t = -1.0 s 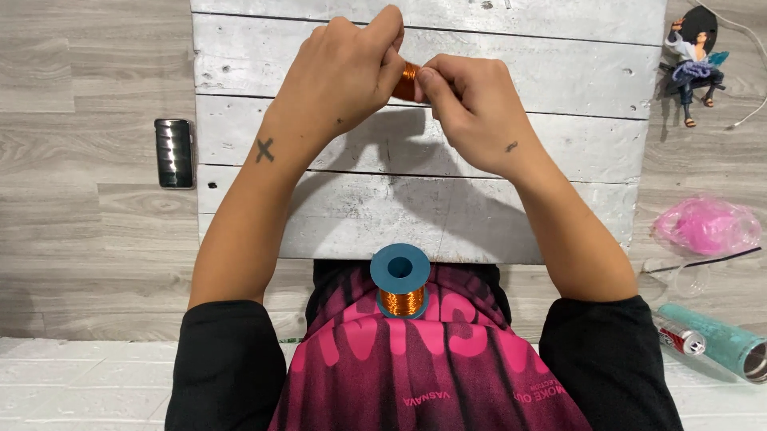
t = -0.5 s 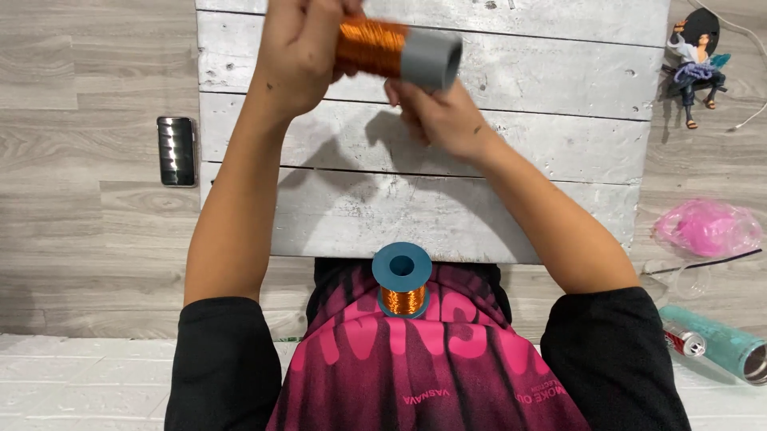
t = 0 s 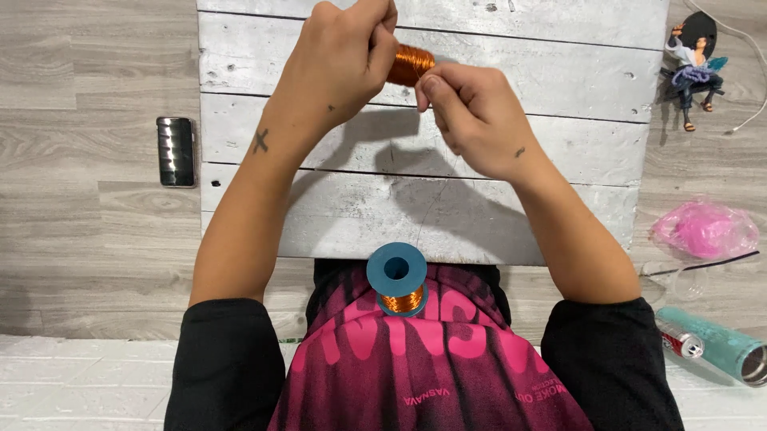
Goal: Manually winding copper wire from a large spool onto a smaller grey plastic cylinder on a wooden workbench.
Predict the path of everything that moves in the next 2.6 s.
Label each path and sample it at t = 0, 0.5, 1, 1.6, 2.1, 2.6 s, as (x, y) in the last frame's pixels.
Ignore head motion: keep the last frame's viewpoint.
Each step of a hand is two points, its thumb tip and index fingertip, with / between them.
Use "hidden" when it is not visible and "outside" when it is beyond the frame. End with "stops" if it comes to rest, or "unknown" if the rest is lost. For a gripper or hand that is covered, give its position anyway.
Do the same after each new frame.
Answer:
grey plastic cylinder wound with copper wire: (405, 65) (414, 98) (407, 95) (403, 38) (403, 128) (398, 96)
blue spool of copper wire: (399, 280) (399, 280) (399, 280) (404, 285) (423, 285) (421, 284)
left hand: (374, 29)/(378, 41) (382, 53)/(394, 67) (388, 60)/(385, 59) (355, 4)/(370, 23) (397, 83)/(391, 106) (373, 58)/(378, 69)
right hand: (428, 82)/(423, 115) (413, 82)/(391, 100) (428, 76)/(432, 116) (396, 103)/(408, 135) (431, 113)/(450, 134) (432, 92)/(440, 125)

